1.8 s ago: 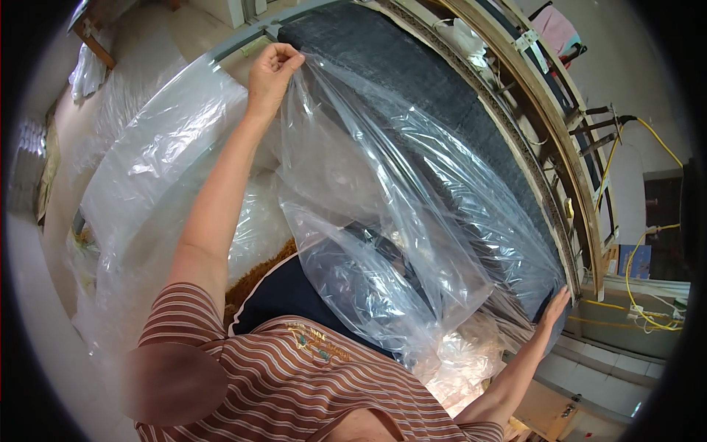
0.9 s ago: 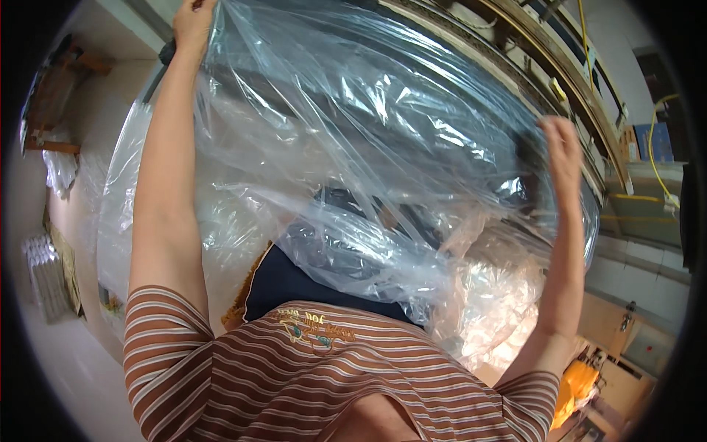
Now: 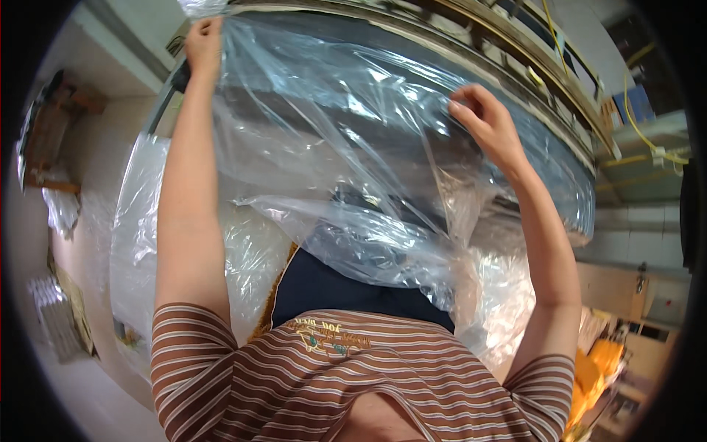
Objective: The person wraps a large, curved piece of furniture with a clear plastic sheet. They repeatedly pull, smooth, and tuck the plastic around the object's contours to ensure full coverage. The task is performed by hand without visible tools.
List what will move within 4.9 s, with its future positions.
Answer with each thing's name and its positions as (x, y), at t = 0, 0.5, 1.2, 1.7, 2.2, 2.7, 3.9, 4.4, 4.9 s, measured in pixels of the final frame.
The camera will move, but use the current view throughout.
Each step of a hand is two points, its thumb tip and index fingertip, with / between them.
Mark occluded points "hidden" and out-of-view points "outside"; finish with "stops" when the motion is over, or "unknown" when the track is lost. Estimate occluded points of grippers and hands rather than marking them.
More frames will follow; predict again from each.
large clear plastic sheet: (365, 166) (390, 165) (454, 184) (457, 184) (460, 196) (418, 148) (446, 144) (483, 202) (513, 203)
left hand: (219, 18)/(216, 22) (217, 21)/(211, 25) (189, 26)/(182, 29) (109, 61)/(112, 60) (103, 106)/(106, 100) (240, 6)/(236, 8) (232, 4)/(232, 6) (254, 17)/(255, 7) (351, 41)/(344, 40)
right hand: (454, 108)/(456, 102) (436, 127)/(433, 138) (599, 200)/(595, 191) (575, 175)/(577, 174) (576, 171)/(575, 170) (596, 174)/(596, 174) (609, 170)/(610, 169) (562, 257)/(573, 255) (570, 232)/(564, 231)

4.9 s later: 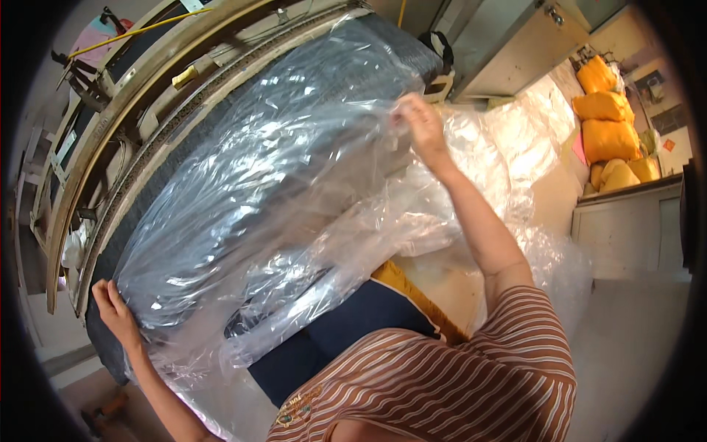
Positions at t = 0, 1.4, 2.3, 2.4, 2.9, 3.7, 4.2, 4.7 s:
large clear plastic sheet: (293, 199) (265, 268) (218, 240) (216, 241) (213, 244) (201, 287) (205, 252) (187, 344)
left hand: (110, 284)/(110, 286) (177, 416)/(174, 415) (82, 265)/(84, 269) (83, 266)/(86, 275) (89, 275)/(90, 283) (152, 197)/(134, 186) (194, 361)/(193, 361) (177, 420)/(168, 410)
right hand: (401, 106)/(395, 112) (269, 88)/(272, 68) (291, 28)/(299, 24) (289, 28)/(302, 20) (295, 14)/(313, 19) (216, 222)/(189, 201) (202, 123)/(197, 112) (222, 334)/(216, 322)

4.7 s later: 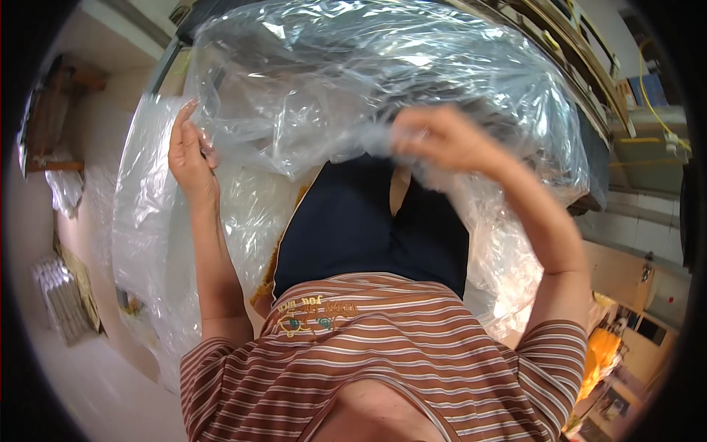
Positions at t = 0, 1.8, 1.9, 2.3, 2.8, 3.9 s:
large clear plastic sheet: (387, 99) (566, 210) (567, 209) (583, 194) (579, 174) (490, 102)
left hand: (191, 125)/(196, 107) (540, 225)/(562, 213) (542, 223)/(560, 214) (570, 200)/(570, 190) (544, 137)/(550, 127) (491, 7)/(479, 7)
right hand: (422, 138)/(420, 127) (525, 258)/(536, 225) (526, 259)/(537, 226) (571, 234)/(577, 219) (604, 220)/(610, 218) (562, 67)/(561, 70)

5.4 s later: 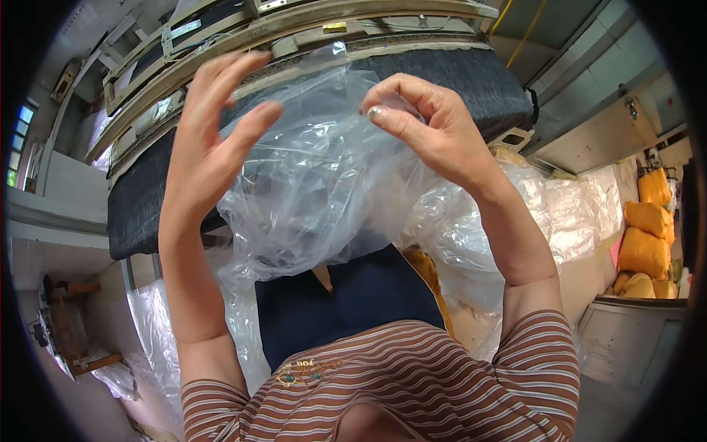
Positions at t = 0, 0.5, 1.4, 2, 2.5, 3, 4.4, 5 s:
large clear plastic sheet: (326, 171) (342, 226) (317, 258) (410, 235) (396, 185) (299, 211) (217, 261) (355, 192)
left hand: (278, 109)/(264, 64) (352, 161)/(352, 130) (43, 253)/(37, 223) (91, 216)/(88, 216) (103, 235)/(101, 237) (100, 216)/(99, 215) (92, 217)/(89, 219) (114, 183)/(113, 185)
right hand: (375, 115)/(368, 113) (394, 179)/(356, 152) (388, 234)/(386, 225) (611, 189)/(611, 189) (505, 84)/(506, 72) (477, 55)/(482, 52) (628, 160)/(612, 154) (625, 65)/(628, 47)

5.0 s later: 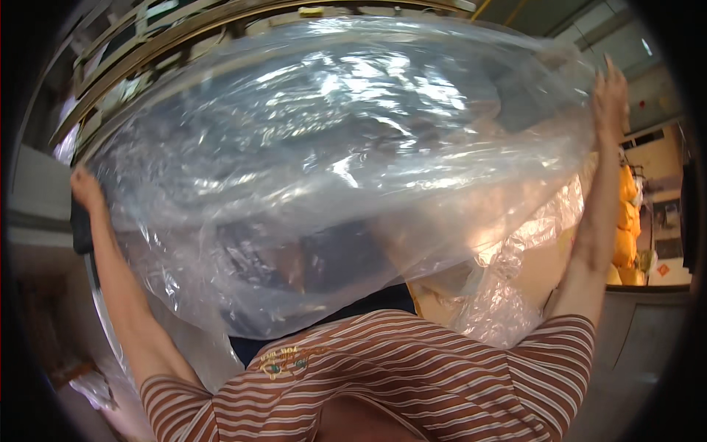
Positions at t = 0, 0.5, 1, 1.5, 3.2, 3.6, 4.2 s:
large clear plastic sheet: (331, 171) (318, 161) (319, 166) (293, 149) (276, 153) (323, 172) (350, 206)
left hand: (81, 166)/(80, 169) (70, 214)/(67, 216) (51, 246)/(52, 246) (47, 259)/(49, 250) (40, 214)/(41, 214) (113, 107)/(113, 93) (156, 169)/(157, 163)
right hand: (602, 72)/(608, 57) (453, 65)/(463, 64) (433, 58)/(439, 60) (468, 10)/(463, 11) (434, 48)/(440, 57) (417, 73)/(428, 83) (474, 157)/(487, 155)

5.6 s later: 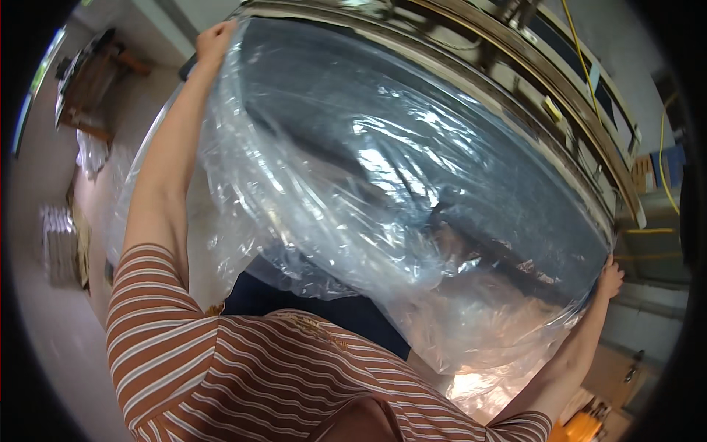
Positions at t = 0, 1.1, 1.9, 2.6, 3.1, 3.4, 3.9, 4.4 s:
large clear plastic sheet: (398, 193) (324, 172) (451, 250) (439, 218) (427, 224) (421, 233) (411, 188) (436, 180)
left hand: (238, 19)/(234, 21) (258, 11)/(257, 11) (255, 23)/(254, 21) (213, 39)/(213, 35) (128, 74)/(132, 69) (116, 115)/(120, 111) (220, 13)/(223, 13) outside
right hand: (614, 248)/(617, 254) (587, 438)/(576, 425) (638, 341)/(655, 335) (595, 227)/(597, 228) (577, 202)/(580, 208) (581, 191)/(582, 191) (610, 210)/(608, 211) (610, 204)/(613, 215)

